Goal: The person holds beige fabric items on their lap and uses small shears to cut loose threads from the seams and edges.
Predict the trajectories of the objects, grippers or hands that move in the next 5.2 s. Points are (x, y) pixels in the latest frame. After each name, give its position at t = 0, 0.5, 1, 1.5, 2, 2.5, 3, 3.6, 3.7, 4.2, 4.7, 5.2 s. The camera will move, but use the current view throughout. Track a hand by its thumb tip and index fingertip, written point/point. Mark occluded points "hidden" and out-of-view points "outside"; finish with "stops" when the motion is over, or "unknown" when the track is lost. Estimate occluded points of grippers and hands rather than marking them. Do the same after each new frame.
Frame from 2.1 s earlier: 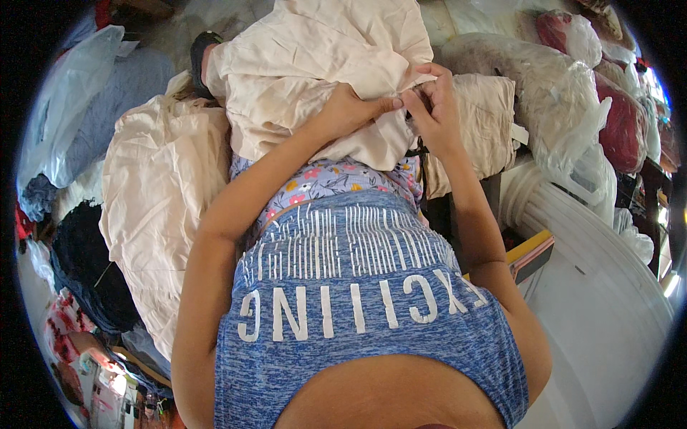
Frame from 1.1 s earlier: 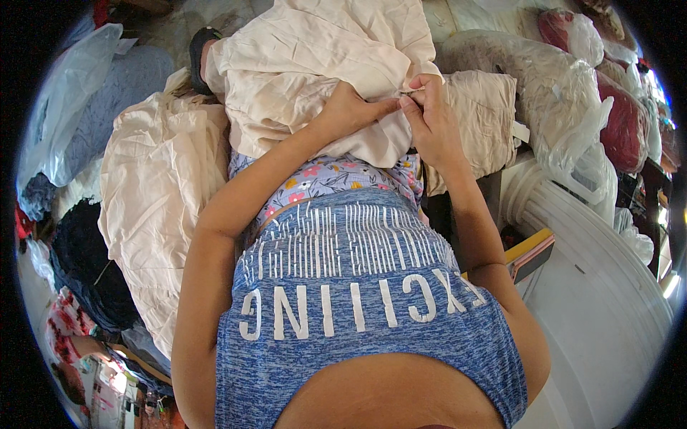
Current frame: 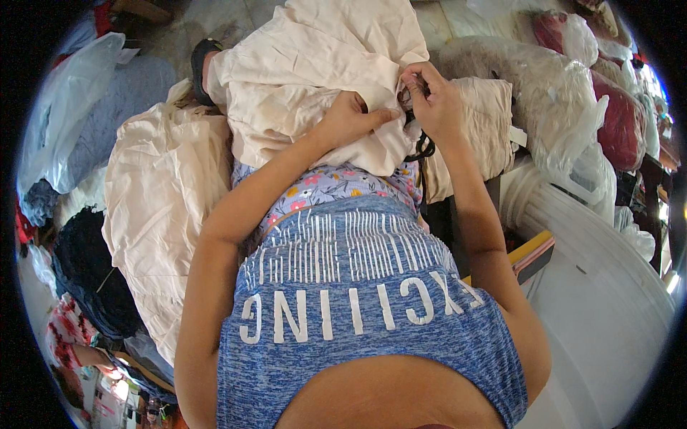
small thread shears with black cord: (413, 86) (407, 100) (406, 100) (421, 103) (426, 93) (419, 117) (437, 112) (448, 109) (452, 114) (436, 136) (434, 137) (441, 142)
left hand: (396, 118)/(392, 109) (395, 117)/(389, 113) (396, 119)/(395, 106) (396, 116)/(393, 111) (395, 113)/(390, 115) (387, 100)/(386, 111) (391, 105)/(387, 114) (393, 106)/(386, 118) (393, 108)/(385, 118) (393, 107)/(380, 121) (393, 104)/(378, 122) (389, 109)/(381, 118)
right hand: (409, 80)/(411, 71) (405, 107)/(413, 96) (402, 102)/(410, 97) (412, 104)/(421, 84) (415, 85)/(417, 75) (404, 112)/(403, 100) (420, 107)/(425, 99) (426, 102)/(426, 100) (435, 104)/(431, 106) (415, 130)/(422, 132) (417, 131)/(420, 128) (428, 131)/(425, 136)

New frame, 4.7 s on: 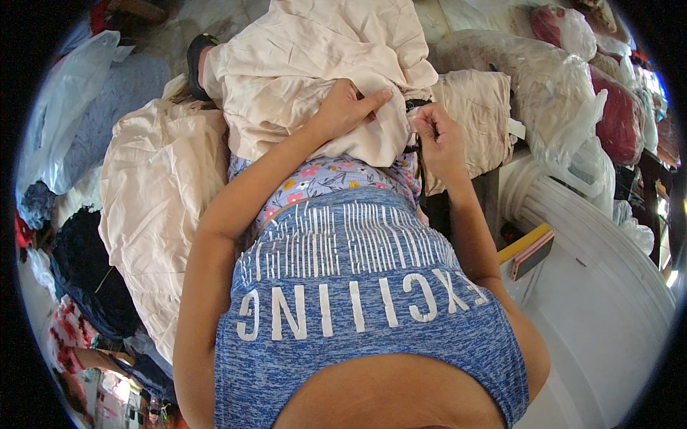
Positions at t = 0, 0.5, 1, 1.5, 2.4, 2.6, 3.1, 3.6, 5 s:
beige fabric garment: (322, 73) (318, 73) (331, 71) (319, 66) (345, 80) (382, 86) (453, 52) (243, 50) (282, 92)
left hand: (391, 95)/(375, 113) (387, 99)/(378, 109) (295, 44)/(301, 21) (265, 13)/(264, 6) (219, 89)/(221, 56) (298, 98)/(313, 109) (266, 138)/(279, 107) unknown
right hand: (415, 121)/(418, 119) (426, 122)/(423, 127) (498, 106)/(483, 107) (394, 130)/(383, 132) (274, 72)/(275, 73) (209, 74)/(211, 71) (215, 73)/(219, 69) (215, 72)/(216, 68) (208, 90)/(200, 83)

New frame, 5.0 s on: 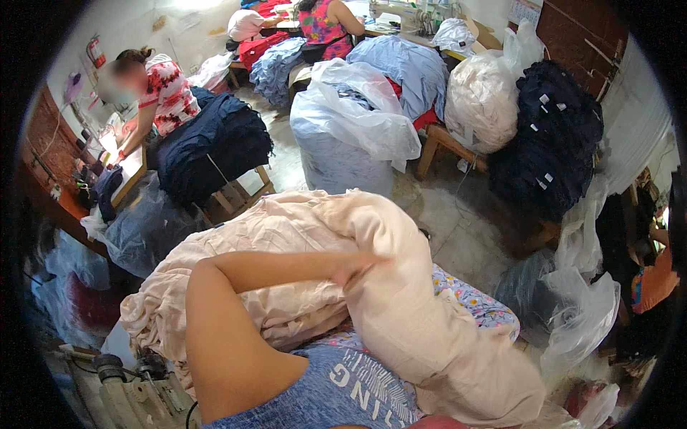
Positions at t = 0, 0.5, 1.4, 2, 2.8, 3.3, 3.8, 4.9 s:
beige fabric garment: (424, 316) (447, 331) (261, 271) (283, 269) (280, 288) stops
left hand: (395, 266)/(392, 269) (387, 224)/(373, 232) (110, 292)/(111, 247) (242, 243)/(254, 224) (259, 273)/(260, 269) (275, 263)/(273, 268) (275, 272)/(276, 274) (268, 284)/(272, 278)
right hand: (396, 259)/(398, 250) (436, 252)/(434, 245) (415, 232)/(408, 235) (298, 317)/(289, 293) (310, 341)/(303, 337) (314, 331)/(310, 333) (314, 330)/(310, 333) unknown

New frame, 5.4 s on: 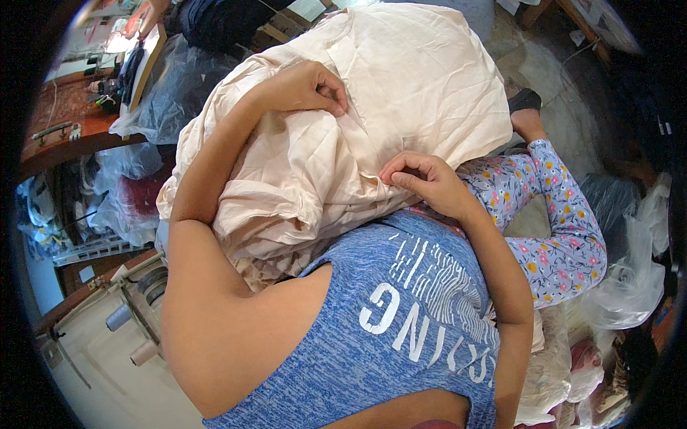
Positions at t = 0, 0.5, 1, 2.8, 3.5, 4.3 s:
left hand: (339, 113)/(341, 107) (290, 29)/(287, 19) (330, 104)/(337, 86) (341, 112)/(337, 109) (342, 105)/(334, 102) (351, 134)/(350, 128)

